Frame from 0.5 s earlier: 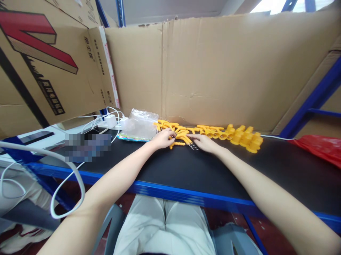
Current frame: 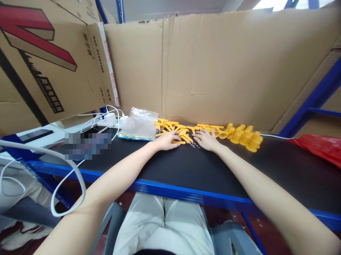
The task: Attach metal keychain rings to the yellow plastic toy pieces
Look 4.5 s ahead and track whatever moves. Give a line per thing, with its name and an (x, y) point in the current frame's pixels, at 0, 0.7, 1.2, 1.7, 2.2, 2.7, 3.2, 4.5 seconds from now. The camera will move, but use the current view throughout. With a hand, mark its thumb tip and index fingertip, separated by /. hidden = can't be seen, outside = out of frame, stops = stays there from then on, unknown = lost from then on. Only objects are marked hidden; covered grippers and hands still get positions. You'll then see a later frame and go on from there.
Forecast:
assembled yellow plastic corkscrew: hidden (199, 132) (199, 131) (198, 125) (203, 130) (203, 130) (203, 130) hidden
yellow plastic sleeve piece: hidden hidden hidden hidden hidden hidden (230, 140) (195, 134)
left hand: (180, 145)/(181, 142) (177, 142)/(176, 141) (176, 141)/(177, 138) (175, 136)/(179, 128) (173, 135)/(178, 129) (171, 134)/(170, 136) stops
right hand: (195, 136)/(192, 135) (200, 137)/(197, 135) (202, 136)/(198, 136) (203, 126)/(198, 127) (187, 136)/(183, 140) (211, 126)/(206, 121) (225, 136)/(226, 132) (193, 137)/(186, 131)

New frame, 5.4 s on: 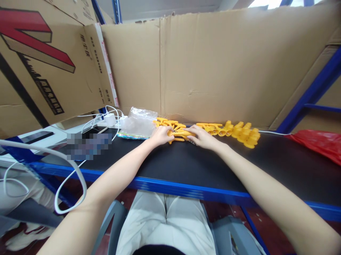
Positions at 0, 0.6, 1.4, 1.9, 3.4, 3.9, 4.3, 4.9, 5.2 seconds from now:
yellow plastic sleeve piece: (189, 133) (188, 132) (189, 131) (188, 132) (208, 124) (203, 127) (203, 127) (198, 130) (197, 129)
yellow handle with metal spiral: (175, 133) (174, 132) (174, 132) (174, 131) (197, 119) (195, 124) stops
left hand: (172, 137)/(172, 134) (172, 135)/(172, 132) (172, 135)/(172, 131) (172, 135)/(172, 132) (174, 134)/(174, 124) (173, 135)/(175, 130) (173, 136)/(175, 134) stops
right hand: (188, 137)/(182, 130) (191, 129)/(190, 131) (191, 135)/(192, 130) (191, 130)/(193, 137) (206, 127)/(201, 120) (198, 133)/(192, 127) (195, 134)/(192, 126) (200, 132)/(199, 132) (201, 130)/(201, 128)

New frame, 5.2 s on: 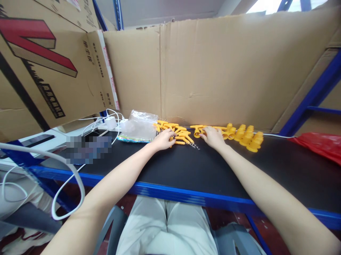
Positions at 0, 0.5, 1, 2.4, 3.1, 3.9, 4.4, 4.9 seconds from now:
yellow plastic sleeve piece: hidden hidden hidden hidden (204, 124) (199, 131) (194, 133) hidden
left hand: (175, 140)/(177, 138) (175, 143)/(177, 142) (175, 143)/(177, 142) (174, 143)/(174, 139) (176, 144)/(177, 139) (172, 138)/(173, 135) (171, 137)/(170, 134) (170, 138)/(169, 136)
right hand: (202, 133)/(202, 131) (239, 133)/(240, 131) (240, 134)/(239, 134) unknown

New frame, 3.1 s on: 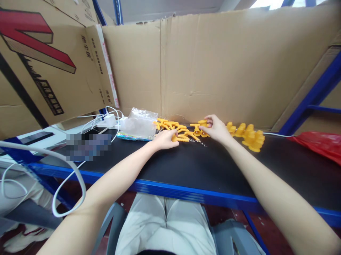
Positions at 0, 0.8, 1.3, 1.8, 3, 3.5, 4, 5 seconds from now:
yellow plastic sleeve piece: (204, 123) (199, 129) (194, 132) hidden (189, 133) stops
yellow handle with metal spiral: (181, 140) (179, 135) (178, 135) (177, 135) (175, 134) stops
left hand: (176, 142)/(177, 137) (172, 137)/(173, 133) (171, 135)/(170, 132) (170, 136)/(169, 134) (173, 138)/(171, 134) (173, 137)/(171, 132) (173, 138)/(172, 132) (173, 136)/(173, 130)
right hand: (200, 127)/(204, 120) (196, 125)/(197, 129) (196, 128)/(193, 130) unknown

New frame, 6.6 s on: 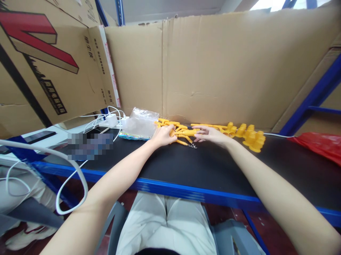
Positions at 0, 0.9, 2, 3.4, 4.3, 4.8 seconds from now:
yellow plastic sleeve piece: (192, 132) (191, 133) (195, 127) (196, 126) (193, 130) (193, 130)
yellow handle with metal spiral: (177, 132) (177, 133) (180, 127) (185, 126) stops
left hand: (175, 136)/(175, 131) (175, 136)/(175, 131) (176, 133)/(175, 122) (175, 137)/(178, 131) (174, 142)/(178, 139) (175, 142)/(178, 139)
right hand: (194, 135)/(191, 128) (194, 134)/(190, 130) (196, 129)/(197, 124) (194, 129)/(192, 130) (247, 120)/(249, 121) (247, 136)/(252, 138)

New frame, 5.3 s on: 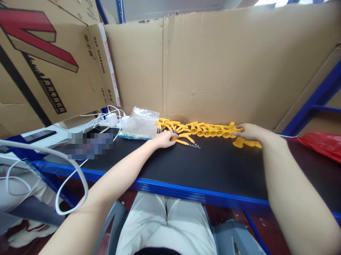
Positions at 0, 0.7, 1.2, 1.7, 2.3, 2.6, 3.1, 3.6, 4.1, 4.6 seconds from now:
yellow plastic sleeve piece: (235, 140) (212, 137) (208, 135) (202, 140) (196, 136) (193, 135) stops
yellow handle with metal spiral: (181, 142) (181, 142) (180, 141) (180, 137) (180, 136) (179, 135) stops
left hand: (175, 141)/(179, 139) (176, 142)/(178, 138) (174, 143)/(176, 139) (173, 139)/(175, 135) (174, 138)/(174, 134) (174, 138)/(175, 133) stops

